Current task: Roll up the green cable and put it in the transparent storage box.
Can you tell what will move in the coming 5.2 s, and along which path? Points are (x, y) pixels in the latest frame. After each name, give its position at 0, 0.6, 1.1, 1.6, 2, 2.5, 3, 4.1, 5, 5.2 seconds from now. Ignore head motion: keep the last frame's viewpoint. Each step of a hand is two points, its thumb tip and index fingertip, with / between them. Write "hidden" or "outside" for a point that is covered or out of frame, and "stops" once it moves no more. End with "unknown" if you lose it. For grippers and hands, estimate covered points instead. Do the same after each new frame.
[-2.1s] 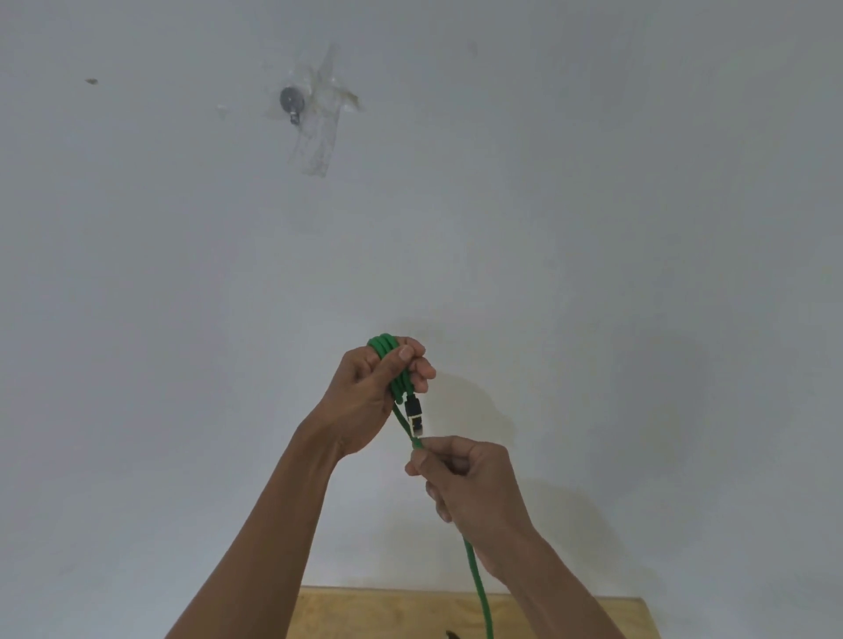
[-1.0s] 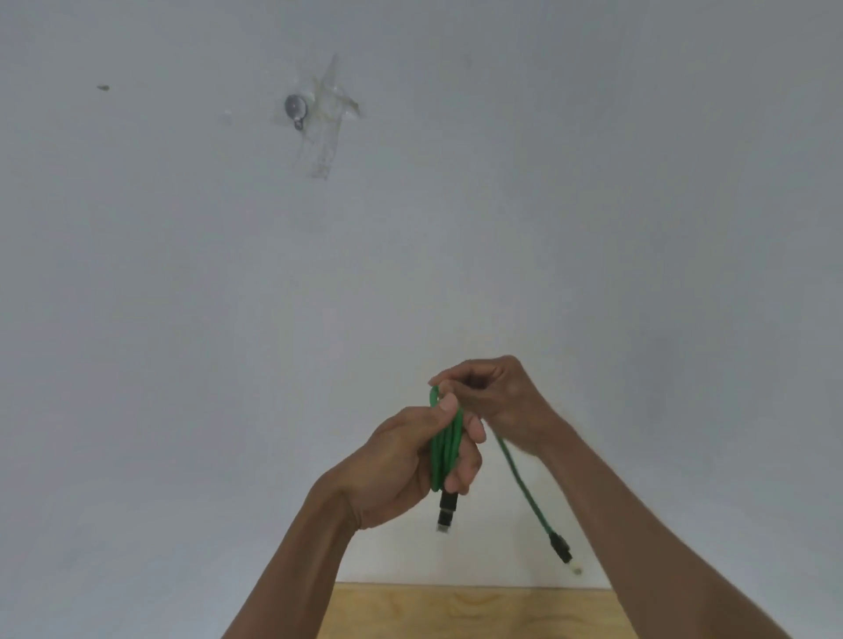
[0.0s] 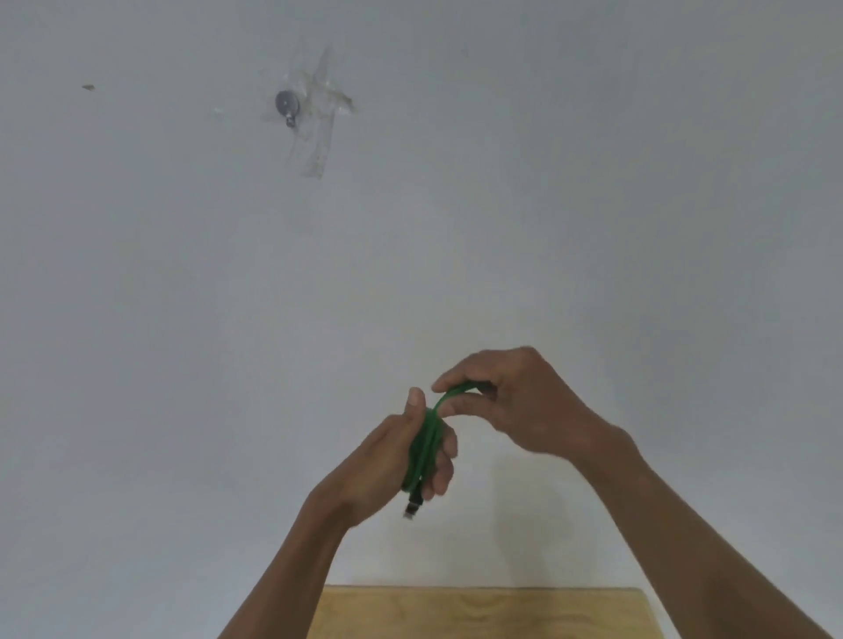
green cable: (424, 445) (430, 417) (428, 390) (435, 387) (426, 388) (404, 400) (409, 417) (417, 430) (407, 428) (409, 432)
left hand: (420, 388)/(453, 460) (429, 360)/(439, 442) (487, 368)/(442, 423) (490, 368)/(456, 416) (472, 363)/(445, 420) (373, 357)/(386, 412) (370, 360)/(389, 407) (409, 380)/(395, 415) (405, 377)/(379, 413) (405, 383)/(383, 415)
right hand: (440, 405)/(437, 389) (450, 375)/(435, 395) (447, 370)/(444, 381) (451, 367)/(448, 375) (445, 369)/(439, 379) (427, 383)/(407, 375) (401, 388)/(409, 380) (391, 422)/(397, 436) (429, 435)/(411, 445) (432, 436)/(416, 448)

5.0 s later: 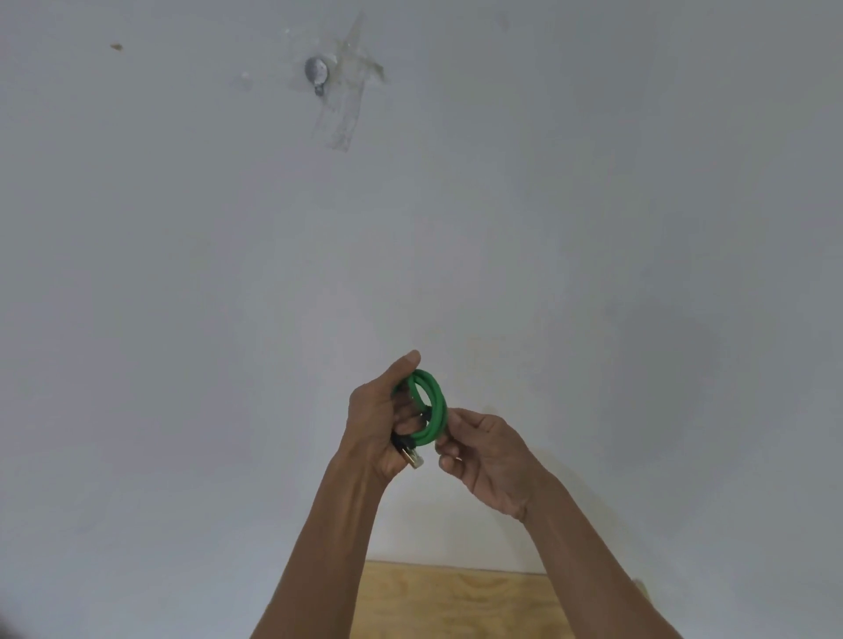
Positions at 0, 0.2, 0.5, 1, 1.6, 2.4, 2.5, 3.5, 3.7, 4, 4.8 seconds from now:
green cable: (423, 408) (424, 413) (421, 418) (428, 443) (430, 451) (385, 569) (376, 587) outside outside outside outside
left hand: (423, 358)/(396, 392) (423, 363)/(399, 394) (430, 376)/(408, 401) (446, 413)/(434, 423) (444, 405)/(428, 438) (353, 517)/(385, 532) (346, 535)/(376, 551) outside outside outside outside
right hand: (444, 417)/(425, 425) (447, 418)/(430, 429) (455, 432)/(440, 449) (463, 449)/(444, 449) (447, 455)/(444, 422) (398, 570)/(408, 547) (388, 590)/(399, 572) outside outside outside outside

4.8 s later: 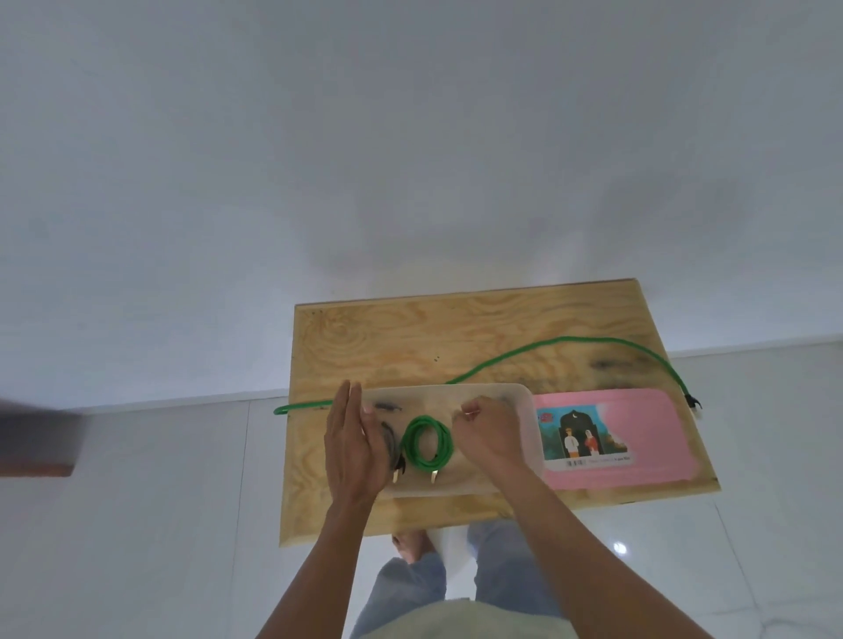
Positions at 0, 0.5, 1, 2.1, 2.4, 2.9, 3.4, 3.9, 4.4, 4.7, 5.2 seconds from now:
green cable: (470, 373) (470, 373) (480, 366) (407, 200) (523, 14) (756, 57) (779, 109) outside outside outside outside
left hand: (363, 403)/(354, 385) (411, 340)/(405, 334) (445, 373)/(441, 369) (399, 214)/(395, 240) (410, 181)/(378, 226) (519, 42)/(535, 112) outside outside outside outside outside
right hand: (461, 412)/(462, 407) (514, 339)/(505, 335) (513, 352)/(494, 353) (434, 237)/(412, 175) (542, 30)/(543, 19) (565, 59)/outside outside outside outside outside outside

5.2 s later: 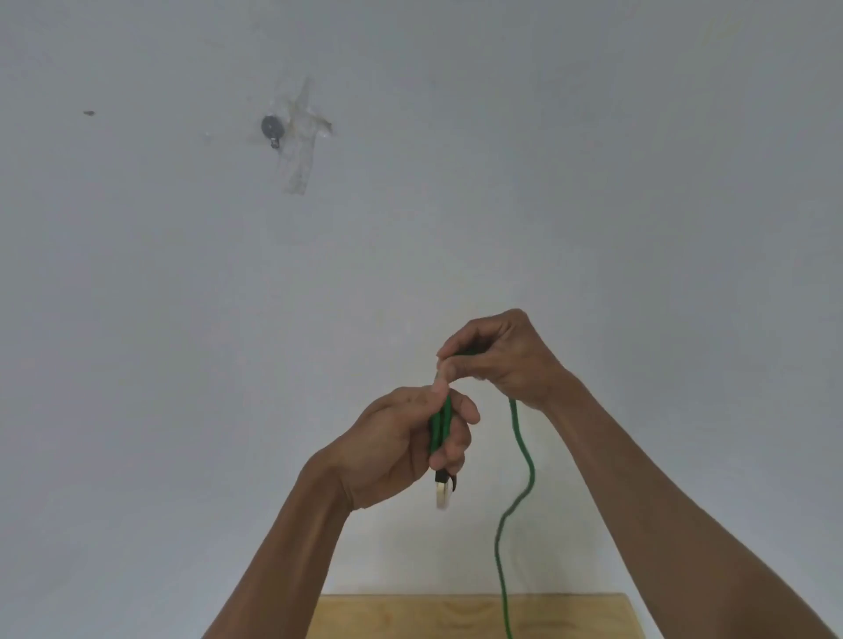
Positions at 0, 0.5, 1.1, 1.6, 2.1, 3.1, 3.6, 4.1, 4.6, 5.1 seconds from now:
green cable: (443, 424) (430, 369) (404, 396) (441, 420) (422, 388) (441, 428) (420, 381) (419, 431) (432, 439) (405, 413)
left hand: (449, 381)/(478, 423) (438, 330)/(453, 332) (419, 380)/(434, 393) (454, 387)/(479, 413) (434, 356)/(452, 365) (439, 384)/(474, 425) (415, 343)/(449, 362) (416, 381)/(444, 439) (420, 382)/(464, 447) (379, 363)/(418, 437)
right hand: (437, 368)/(440, 357) (436, 399)/(423, 417) (437, 411)/(423, 401) (446, 378)/(437, 384) (426, 425)/(414, 441) (433, 388)/(427, 399) (416, 438)/(399, 435) (428, 405)/(426, 396) (423, 382)/(421, 381) (422, 378)/(402, 387)

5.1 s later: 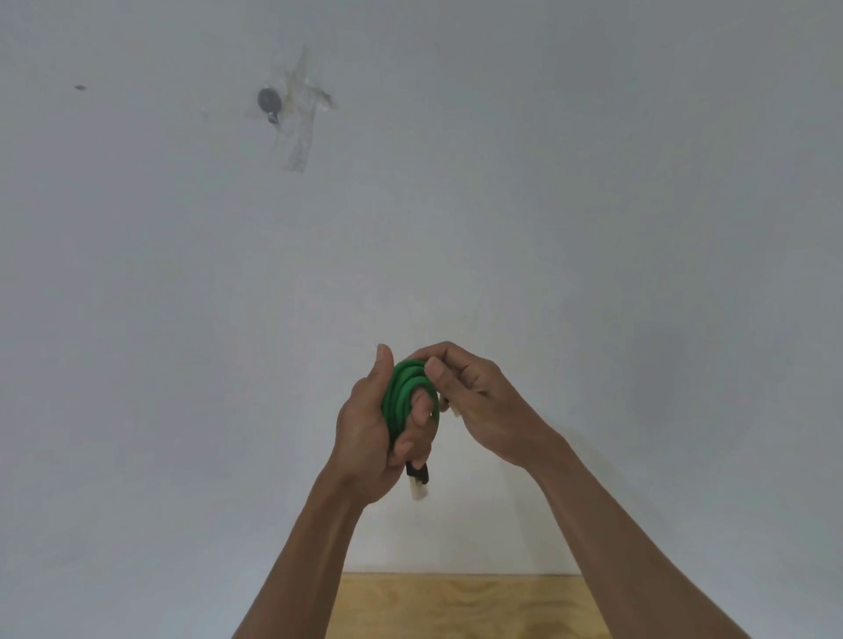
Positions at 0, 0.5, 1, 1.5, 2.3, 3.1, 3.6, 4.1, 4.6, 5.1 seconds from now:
green cable: (410, 397) (402, 384) (381, 398) (374, 400) (388, 401) (402, 424) (403, 431) (406, 431) (393, 439) (385, 516)
left hand: (382, 346)/(422, 421) (385, 337)/(415, 401) (340, 353)/(367, 404) (334, 359)/(355, 409) (346, 353)/(366, 401) (375, 368)/(392, 411) (384, 374)/(384, 425) (409, 372)/(386, 417) (370, 384)/(371, 433) (360, 458)/(368, 510)
right hand: (427, 361)/(406, 370) (403, 357)/(391, 356) (410, 376)/(390, 356) (390, 406)/(387, 379) (374, 401)/(386, 376) (387, 427)/(387, 417) (389, 438)/(391, 458) (438, 382)/(436, 461) (395, 447)/(406, 413) (394, 514)/(410, 483)

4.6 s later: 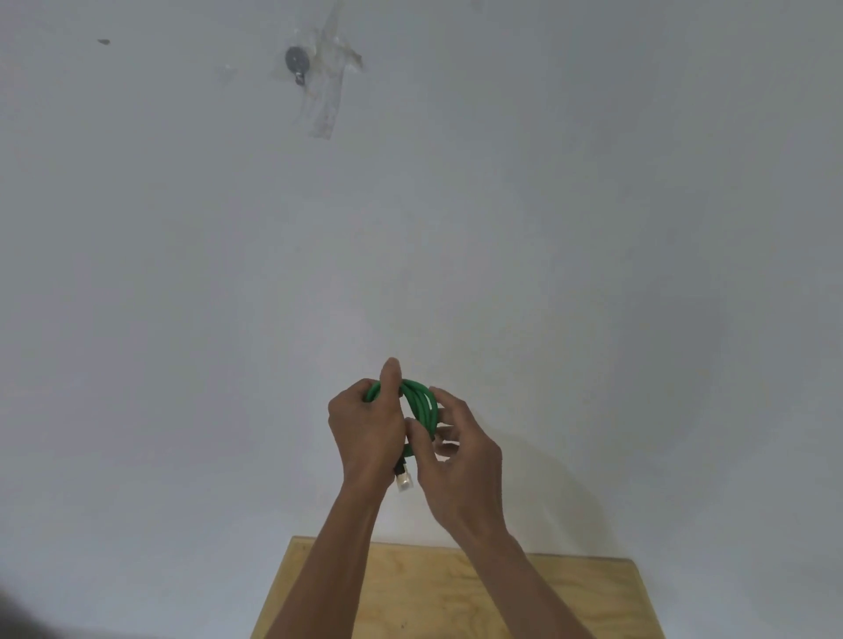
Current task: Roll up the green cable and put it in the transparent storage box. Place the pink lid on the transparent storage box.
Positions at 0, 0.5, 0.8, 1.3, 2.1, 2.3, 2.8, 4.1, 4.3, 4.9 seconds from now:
green cable: (411, 414) (399, 488) (391, 548) outside outside outside outside outside stops
left hand: (390, 358)/(389, 407) (376, 431)/(383, 481) (362, 495)/(387, 533) (333, 600)/(342, 598) outside outside outside outside outside outside
right hand: (413, 421)/(425, 389) (408, 486)/(425, 458) (400, 541)/(414, 511) outside/(431, 631) outside outside outside outside outside outside

